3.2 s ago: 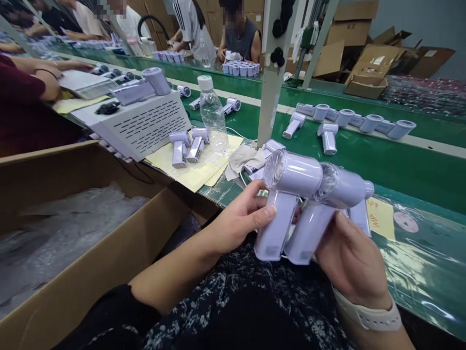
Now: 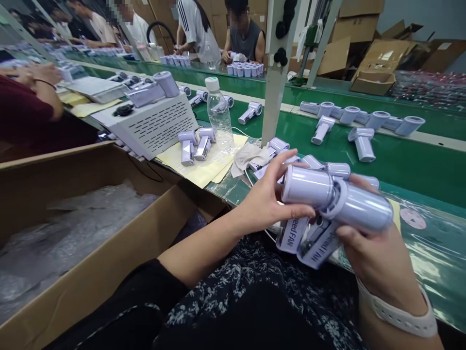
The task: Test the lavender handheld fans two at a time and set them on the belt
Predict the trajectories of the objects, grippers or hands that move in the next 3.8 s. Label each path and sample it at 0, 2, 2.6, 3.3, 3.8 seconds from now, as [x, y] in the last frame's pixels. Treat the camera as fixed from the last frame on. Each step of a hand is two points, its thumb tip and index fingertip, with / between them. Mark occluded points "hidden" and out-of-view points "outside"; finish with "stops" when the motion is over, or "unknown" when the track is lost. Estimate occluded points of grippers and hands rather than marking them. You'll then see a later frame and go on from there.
lavender handheld fan: [322, 129] [333, 122] [253, 175] [237, 172] [244, 168]
lavender handheld fan: [363, 143] [356, 120] [271, 165] [256, 165] [261, 155]
white charging cable: [271, 236] [271, 236] [271, 236] [272, 253] [260, 251]
right hand: [335, 222]/[351, 179] [332, 114]/[331, 122] [269, 216]/[269, 201] [285, 217]/[285, 227] [267, 211]/[265, 232]

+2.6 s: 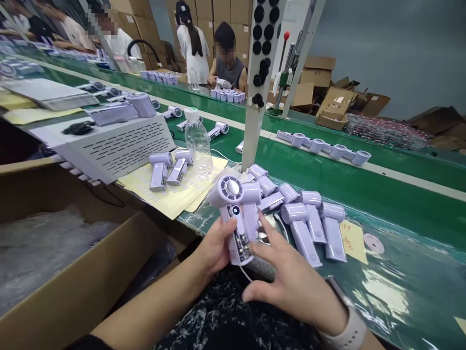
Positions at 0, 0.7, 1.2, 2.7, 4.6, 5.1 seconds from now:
lavender handheld fan: [232, 214] [214, 212] [222, 210] [157, 247] hidden [79, 252]
lavender handheld fan: [250, 206] [235, 209] [239, 201] [170, 236] hidden [80, 230]
white charging cable: [248, 277] [258, 307] [248, 312] [263, 292] stops
clear plastic bottle with white cap: [198, 144] [198, 144] [198, 144] [198, 144] [194, 142] [218, 234]
off-white wiping cloth: hidden hidden hidden [223, 181] [171, 189] [171, 189]
left hand: [239, 217]/[244, 213] [186, 199]/[227, 215] [191, 200]/[236, 216] [129, 231]/[176, 251] unknown
right hand: [248, 257]/[249, 237] [265, 258]/[265, 269] [246, 256]/[244, 280] [240, 188]/[238, 189] [176, 150]/[198, 139] [207, 201]/[195, 227]

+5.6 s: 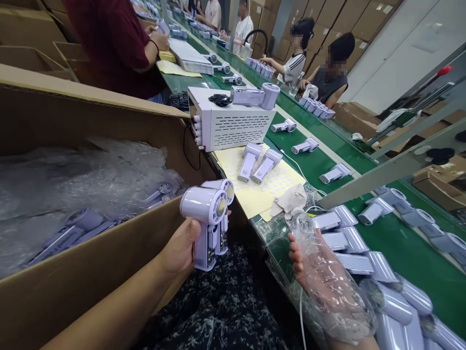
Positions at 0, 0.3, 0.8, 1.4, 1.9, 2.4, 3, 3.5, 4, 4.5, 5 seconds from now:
lavender handheld fan: [205, 222] [205, 220] [208, 217] [287, 264] [295, 267] [281, 258] [367, 275] [428, 327] [412, 314] [409, 317] [405, 315]
lavender handheld fan: [222, 211] [227, 212] [229, 210] [317, 267] [331, 280] [311, 263] outside outside outside outside outside
clear plastic bottle with white cap: [331, 282] [322, 190] [308, 154] stops
off-white wiping cloth: [290, 201] [290, 201] [290, 201] [320, 271] [350, 270] [315, 211] stops
left hand: [195, 219]/[219, 205] [191, 216]/[222, 217] [186, 202]/[221, 211] [266, 227]/[294, 271] [278, 230]/[306, 280] [260, 223]/[290, 267] [390, 320]/[369, 276] outside/[410, 329] outside/[400, 308] outside/[400, 324] outside/[406, 321]
right hand: [315, 232]/[292, 240] [322, 172]/[320, 173] [296, 191]/[304, 198] [311, 270]/[313, 282] [371, 268]/[361, 271] [342, 218]/[343, 201] outside/[417, 344] outside outside outside outside

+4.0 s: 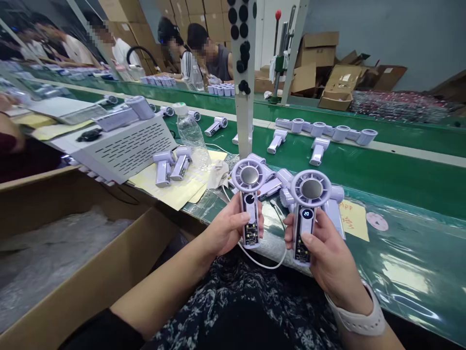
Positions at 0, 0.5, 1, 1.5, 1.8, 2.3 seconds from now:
lavender handheld fan: [249, 199] [248, 202] [244, 203] [243, 203] [243, 207] [263, 217]
lavender handheld fan: [307, 212] [308, 218] [308, 216] [302, 217] [303, 218] [305, 222]
left hand: [256, 215]/[257, 200] [255, 215]/[256, 209] [252, 215]/[257, 205] [244, 204]/[244, 200] [237, 205]/[243, 202] [269, 244]/[269, 212]
right hand: [301, 229]/[298, 210] [304, 226]/[296, 218] [304, 222]/[295, 216] [306, 212]/[292, 217] [309, 213]/[288, 224] [313, 215]/[296, 219]

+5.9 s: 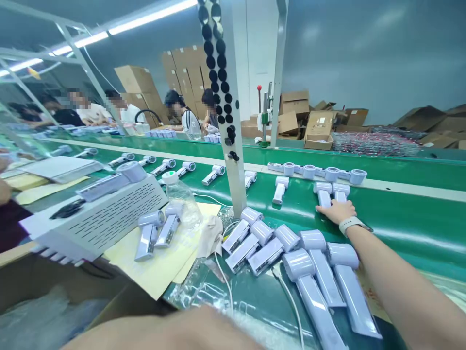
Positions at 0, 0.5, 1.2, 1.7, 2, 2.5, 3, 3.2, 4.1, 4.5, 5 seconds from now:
lavender handheld fan: [323, 194] [329, 251] [213, 272] [221, 263] [225, 268] [217, 277] [211, 257] [257, 303] [265, 272] [262, 281] [259, 273]
lavender handheld fan: [341, 193] [328, 252] [230, 265] [239, 257] [235, 257] [238, 261] [226, 251] [271, 276] [319, 326] [316, 339] [319, 342]
white charging cable: [295, 311] [295, 311] outside outside outside outside outside outside stops
right hand: [322, 202]/[328, 199] [351, 254]/[346, 239] [274, 281]/[267, 289] outside outside outside [276, 308]/[272, 315] [267, 335]/[264, 286] outside/[302, 321] outside/[298, 326] [316, 336]/[302, 329]

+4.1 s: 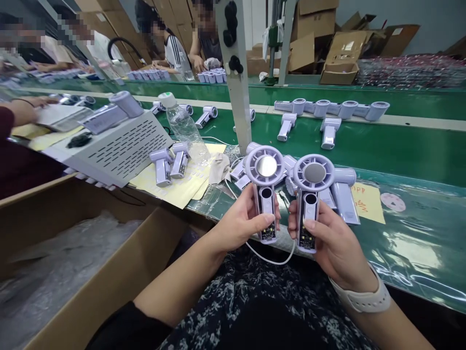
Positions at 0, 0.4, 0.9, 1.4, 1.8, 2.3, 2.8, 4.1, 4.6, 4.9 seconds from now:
lavender handheld fan: [266, 190] [261, 196] [260, 190] [260, 191] [267, 201] [275, 208] [278, 208] [293, 236] [236, 204] [199, 184]
lavender handheld fan: [311, 197] [308, 202] [310, 203] [318, 204] [317, 215] [322, 210] [328, 228] [375, 268] hidden hidden
left hand: [278, 218]/[271, 197] [274, 216]/[269, 200] [270, 206]/[268, 197] [272, 209]/[269, 195] [261, 200]/[264, 194] [289, 228]/[285, 204] [273, 201]/[299, 209] [283, 238]/[286, 217] unknown
right hand: [300, 216]/[296, 205] [298, 219]/[292, 209] [306, 211]/[295, 212] [313, 212]/[303, 209] [334, 201]/[300, 208] [333, 202]/[316, 201] [351, 215]/[313, 203] [331, 260]/[338, 214] unknown

